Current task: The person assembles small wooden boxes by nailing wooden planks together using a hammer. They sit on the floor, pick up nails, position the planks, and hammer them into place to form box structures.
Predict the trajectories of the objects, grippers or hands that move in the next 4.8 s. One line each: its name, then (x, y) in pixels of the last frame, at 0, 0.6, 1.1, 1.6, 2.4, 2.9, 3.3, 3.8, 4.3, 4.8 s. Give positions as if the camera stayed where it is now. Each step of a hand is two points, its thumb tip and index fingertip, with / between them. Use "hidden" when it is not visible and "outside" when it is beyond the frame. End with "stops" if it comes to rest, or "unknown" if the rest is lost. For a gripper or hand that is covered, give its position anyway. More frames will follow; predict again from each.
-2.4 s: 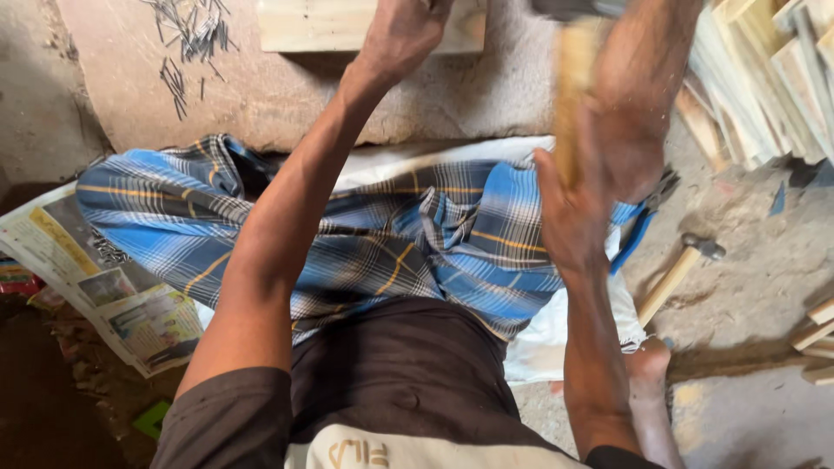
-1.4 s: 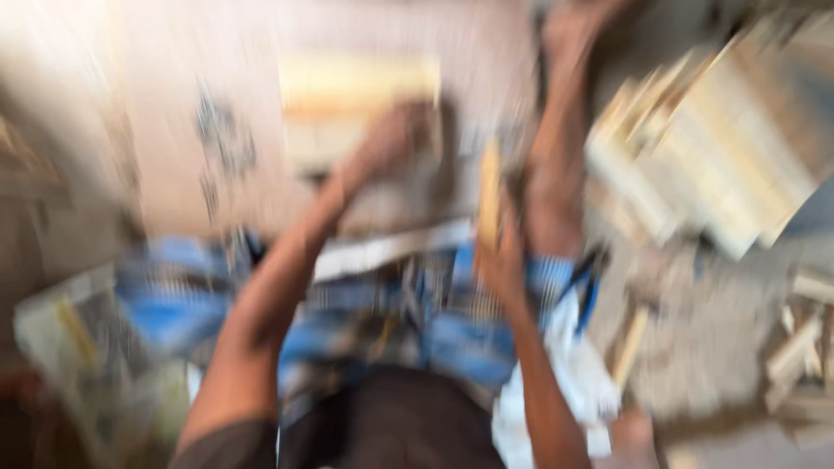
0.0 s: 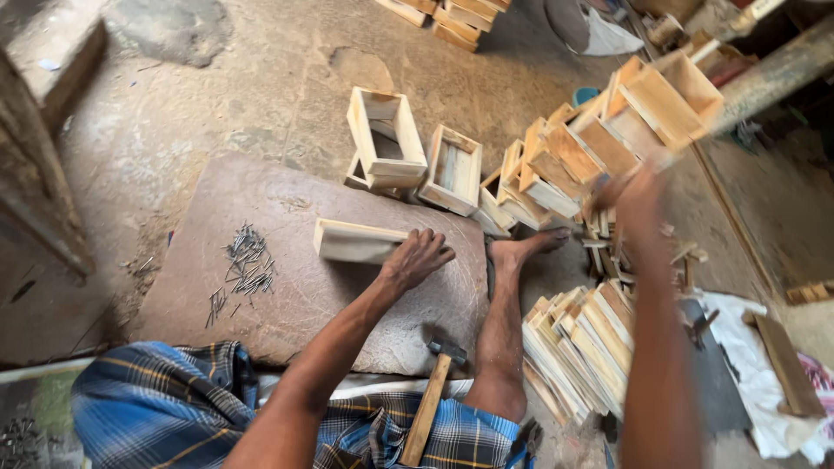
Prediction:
wooden box with slatted bottom: (371, 242) (404, 236) (410, 236) (421, 245) (495, 159) (543, 139) stops
hammer with blocky head and darker handle: (430, 397) (446, 375) (457, 336) (443, 346) (446, 363) stops
left hand: (433, 261)/(449, 248) (370, 196)/(385, 172) (370, 196)/(387, 174) (371, 210)/(377, 181) (361, 277)/(353, 252) (366, 281)/(366, 254) (370, 276)/(366, 257) (371, 277)/(366, 264) (369, 275)/(369, 265) (359, 279)/(356, 266)
right hand: (600, 185)/(637, 145) (429, 383)/(459, 347) (442, 344)/(465, 312) (409, 364)/(426, 332) (475, 233)/(469, 216) (485, 199)/(484, 179) (507, 299)/(518, 288) (501, 300)/(531, 293) (513, 298)/(528, 299) (512, 298)/(525, 297)

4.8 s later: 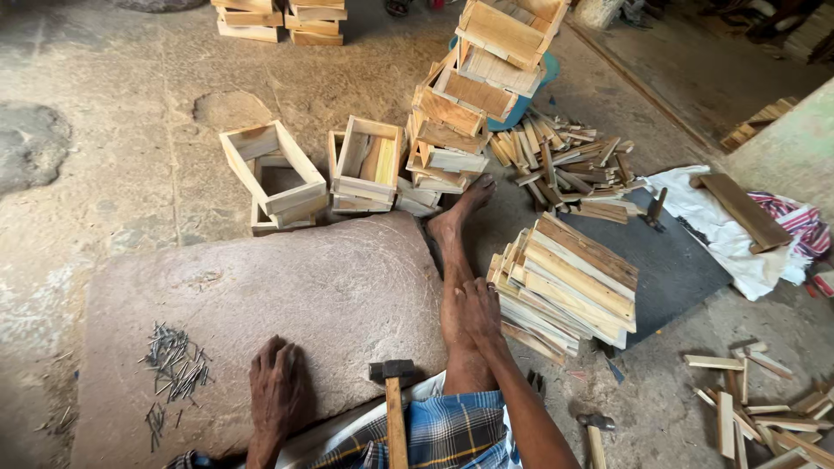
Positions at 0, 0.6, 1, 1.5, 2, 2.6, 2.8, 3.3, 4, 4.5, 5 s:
hammer with blocky head and darker handle: (395, 414) (395, 414) (395, 414) (395, 414) (397, 382) (430, 388) (501, 403) (517, 444) outside stops
cross-peen hammer with pale handle: hidden hidden hidden hidden outside (342, 289) (355, 342) (420, 387) (382, 427) (391, 418) (385, 410)
open rectangular wooden frame: (272, 171) (272, 171) (272, 171) (272, 171) (272, 171) (272, 171) (272, 171) (272, 171) (272, 171) (300, 197) (296, 342)
left hand: (298, 360)/(291, 348) (258, 253)/(243, 236) (215, 269)/(338, 190) (333, 78)/(311, 62) (338, 48)/(314, 56) (315, 322)/(307, 331) (325, 368)/(321, 386) (388, 414)/(381, 422) (296, 252)/(277, 234) (262, 230)/(267, 216) (271, 402)/(255, 395)
right hand: (455, 289)/(467, 280) (456, 294)/(464, 284) (455, 293)/(461, 284) (447, 294)/(454, 285) (451, 175)/(459, 181) (423, 379)/(442, 350) (476, 412)/(495, 378) (490, 425)/(520, 389) (370, 451)/(377, 448) (378, 438)/(382, 425) (385, 429)/(394, 392)

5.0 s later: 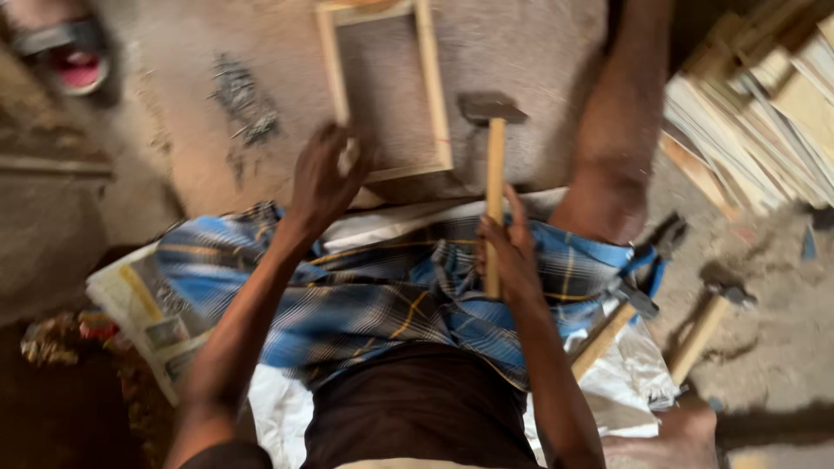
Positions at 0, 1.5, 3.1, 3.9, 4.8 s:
cross-peen hammer with pale handle: (494, 195) (716, 139) (481, 257) stops
open rectangular wooden frame: (384, 89) (370, 61) (415, 58) (454, 95) (454, 95)
set of thin wooden planks: (788, 98) (788, 98) (788, 98) outside (350, 90)
left hand: (371, 152)/(357, 139) (444, 56)/(430, 3) (444, 120)/(435, 99) (450, 180)/(443, 156) unknown
right hand: (485, 223)/(509, 186) (586, 203)/(611, 180) (696, 206)/(769, 188) outside (424, 144)/(438, 123)

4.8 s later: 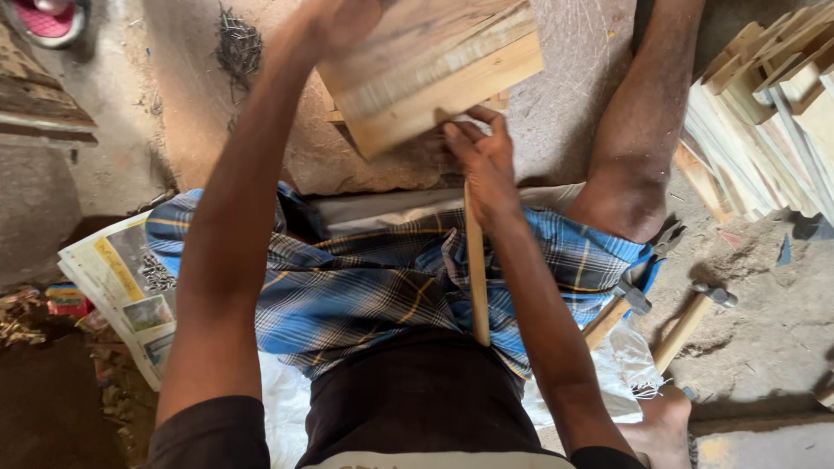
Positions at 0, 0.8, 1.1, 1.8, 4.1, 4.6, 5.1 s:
cross-peen hammer with pale handle: (476, 261) (476, 261) (476, 261) (476, 261) (534, 206) (537, 160) (527, 157)
set of thin wooden planks: (430, 68) (439, 63) (430, 65) (431, 63) hidden hidden (375, 103)
right hand: (451, 133)/(463, 114) (503, 113)/(510, 80) (497, 109)/(505, 81) (489, 107)/(493, 85) (497, 223)/(546, 172) (512, 194)/(539, 157) (511, 192)/(529, 145)

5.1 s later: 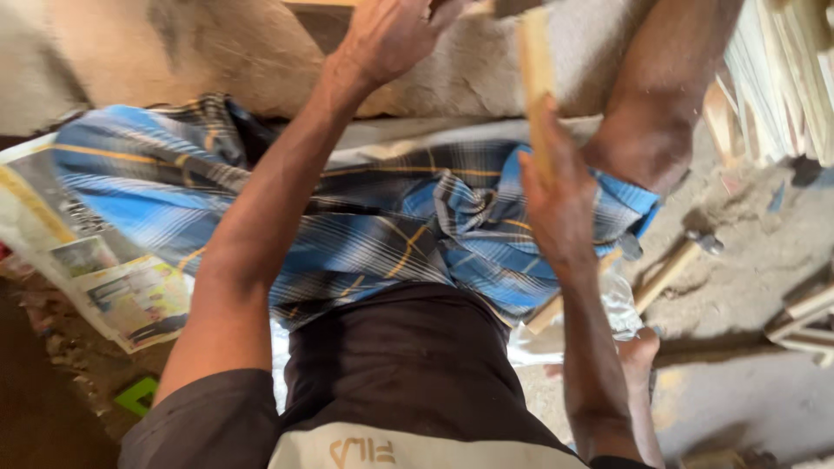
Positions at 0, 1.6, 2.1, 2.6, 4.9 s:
cross-peen hammer with pale handle: (538, 98) (472, 177) (472, 177) (472, 177) (523, 110)
set of thin wooden planks: (332, 4) outside outside outside hidden
right hand: (520, 145)/(552, 88) (430, 50)/(434, 33) (454, 27)/(461, 22) (462, 39)/(467, 36) (495, 154)/(543, 99)

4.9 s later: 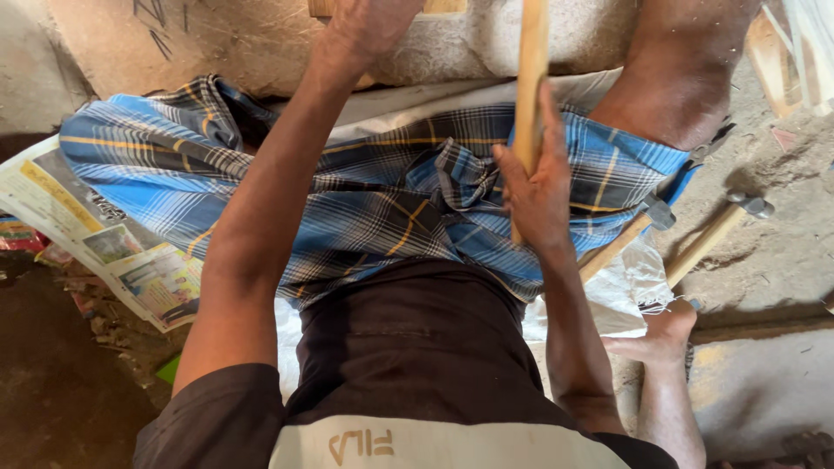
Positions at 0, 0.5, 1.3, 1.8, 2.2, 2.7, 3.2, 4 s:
cross-peen hammer with pale handle: (529, 98) (533, 65) (522, 21) outside (584, 28) (536, 29) outside (536, 20)
right hand: (499, 149)/(551, 85) (509, 124)/(544, 64) (529, 102)/(554, 46) (563, 102)/(598, 51) (529, 122)/(561, 66) (506, 134)/(554, 65) (647, 220)/(685, 184) (570, 185)/(577, 124)

